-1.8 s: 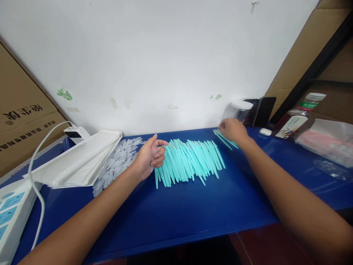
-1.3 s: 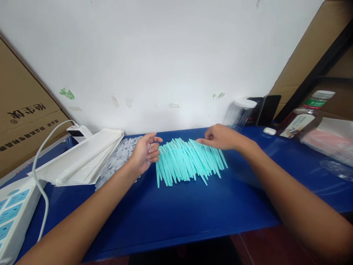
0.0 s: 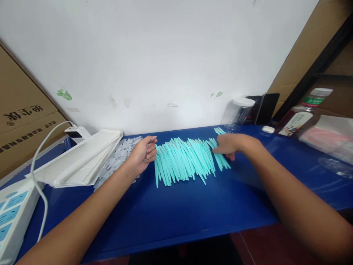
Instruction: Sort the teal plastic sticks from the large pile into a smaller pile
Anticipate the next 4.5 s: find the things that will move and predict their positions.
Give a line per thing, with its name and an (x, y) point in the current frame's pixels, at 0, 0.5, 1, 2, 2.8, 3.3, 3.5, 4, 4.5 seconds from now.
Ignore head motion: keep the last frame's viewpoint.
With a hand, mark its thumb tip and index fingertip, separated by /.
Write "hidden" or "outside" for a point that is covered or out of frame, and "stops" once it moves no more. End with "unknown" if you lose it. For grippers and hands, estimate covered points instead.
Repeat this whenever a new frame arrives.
bunch of teal plastic sticks: (220, 155) (214, 136) (199, 130) (177, 149) (191, 128) (196, 129) (195, 129) (192, 130) (197, 126)
left hand: (157, 137)/(156, 142) (157, 137)/(155, 141) (158, 137)/(156, 141) (171, 148)/(169, 157) (168, 140)/(167, 143) (164, 136)/(164, 138) (165, 136)/(165, 138) (167, 137)/(166, 141) (163, 144)/(165, 137)
right hand: (214, 154)/(225, 157) (210, 139)/(214, 140) (197, 135)/(201, 136) (166, 163)/(168, 161) (184, 130)/(191, 138) (185, 136)/(194, 141) (185, 136)/(192, 141) (183, 136)/(196, 142) (188, 129)/(200, 137)

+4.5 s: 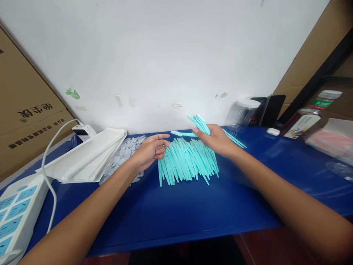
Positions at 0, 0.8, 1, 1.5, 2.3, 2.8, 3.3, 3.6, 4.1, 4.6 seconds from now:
bunch of teal plastic sticks: (201, 127) (199, 129) (200, 127) (195, 137) (193, 141) (193, 143) (193, 142) (193, 142) (194, 143) (191, 148)
clear plastic cap: (175, 133) (172, 141) (174, 138) (170, 155) (172, 162) (174, 166) (175, 165) (175, 164) (176, 165) (173, 174)
clear plastic cap: hidden (158, 135) (159, 134) (164, 133) (168, 138) (172, 140) (172, 139) (173, 139) (174, 141) (178, 148)
left hand: (167, 143)/(169, 137) (165, 142)/(169, 137) (167, 135)/(171, 137) (168, 133)/(170, 137) (172, 137)/(174, 136) (174, 142)/(172, 138) (172, 139)/(171, 136) (173, 140)/(172, 136) (173, 141)/(172, 138) (178, 148)/(178, 146)
right hand: (192, 129)/(204, 138) (188, 135)/(203, 142) (190, 133)/(204, 140) (187, 147)/(199, 150) (186, 150)/(200, 153) (187, 153)/(199, 157) (188, 151)/(201, 155) (188, 151)/(201, 155) (188, 151)/(200, 156) (186, 159)/(192, 163)

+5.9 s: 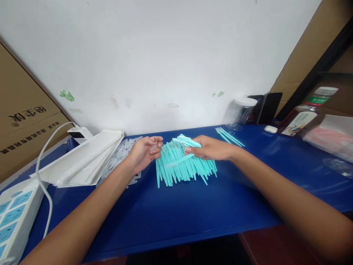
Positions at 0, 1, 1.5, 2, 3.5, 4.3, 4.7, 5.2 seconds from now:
bunch of teal plastic sticks: (190, 143) (191, 141) (191, 141) (190, 146) (189, 148) (187, 154) (189, 145) (190, 143)
clear plastic cap: (170, 165) (172, 163) (173, 163) (174, 171) (174, 174) (171, 181) (171, 169) (171, 165)
clear plastic cap: hidden hidden (160, 154) (167, 141) (170, 144) (177, 150) hidden hidden
left hand: (158, 143)/(162, 140) (162, 158)/(163, 155) (166, 160)/(162, 160) (167, 144)/(163, 149) (171, 142)/(170, 144) (175, 148)/(177, 146) (163, 140)/(169, 135) (167, 139)/(165, 139)
right hand: (184, 151)/(199, 153) (187, 152)/(200, 153) (186, 152)/(200, 153) (186, 158)/(198, 158) (186, 161)/(193, 163) (181, 164)/(190, 169) (183, 157)/(194, 159) (185, 151)/(197, 156)

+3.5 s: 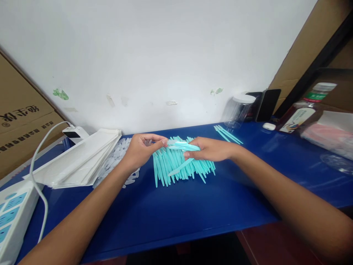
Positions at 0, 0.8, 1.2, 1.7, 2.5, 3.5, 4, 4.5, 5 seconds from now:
bunch of teal plastic sticks: (188, 146) (186, 152) (187, 144) (188, 142) (189, 141) (189, 141) (189, 140) stops
clear plastic cap: (173, 173) (169, 180) (169, 168) (169, 164) (167, 167) (167, 173) (169, 170) (171, 172) (174, 175)
clear plastic cap: (168, 143) (175, 148) hidden hidden hidden hidden hidden hidden hidden
clear plastic cap: hidden hidden hidden hidden (162, 142) (166, 145) (171, 146) (171, 144) (172, 142)
left hand: (169, 140)/(168, 143) (173, 147)/(175, 145) (161, 139)/(167, 134) (165, 137)/(163, 138) (164, 139)/(166, 140) (168, 139)/(162, 148) (170, 142)/(168, 148) (169, 141)/(168, 147) (170, 143)/(168, 143)
right hand: (184, 160)/(191, 162) (179, 163)/(188, 168) (181, 155)/(193, 158) (183, 150)/(195, 154) (183, 150)/(193, 156) (184, 153)/(190, 154) (183, 151)/(189, 152) (184, 151)/(192, 153) (185, 143)/(189, 151)

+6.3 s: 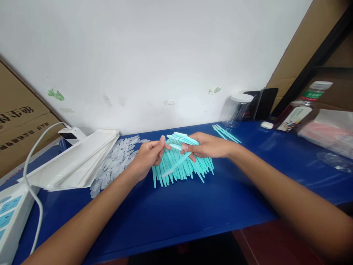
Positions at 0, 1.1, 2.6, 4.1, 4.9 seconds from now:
clear plastic cap: (166, 174) (167, 168) (170, 177) (172, 182) (172, 181)
left hand: (170, 142)/(170, 150) (154, 137)/(158, 143) (164, 137)/(162, 141) (167, 138)/(162, 146) (167, 138)/(160, 147)

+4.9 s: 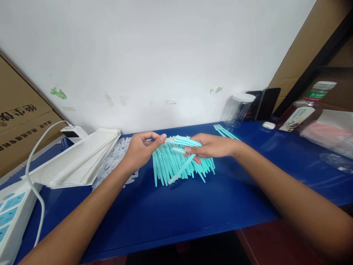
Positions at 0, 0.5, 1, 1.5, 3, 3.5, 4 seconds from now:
clear plastic cap: (173, 180) (173, 180) (174, 183) (172, 185) stops
clear plastic cap: (168, 138) (169, 140) (170, 143) (173, 145) hidden hidden hidden
left hand: (169, 137)/(162, 146) (169, 139)/(161, 148) (171, 142)/(164, 150) (172, 143)/(168, 145) (166, 136)/(164, 133) (167, 137)/(165, 136) (167, 137)/(166, 138)
right hand: (184, 152)/(188, 159) (185, 153)/(188, 159) (183, 154)/(187, 161) (183, 158)/(185, 162) stops

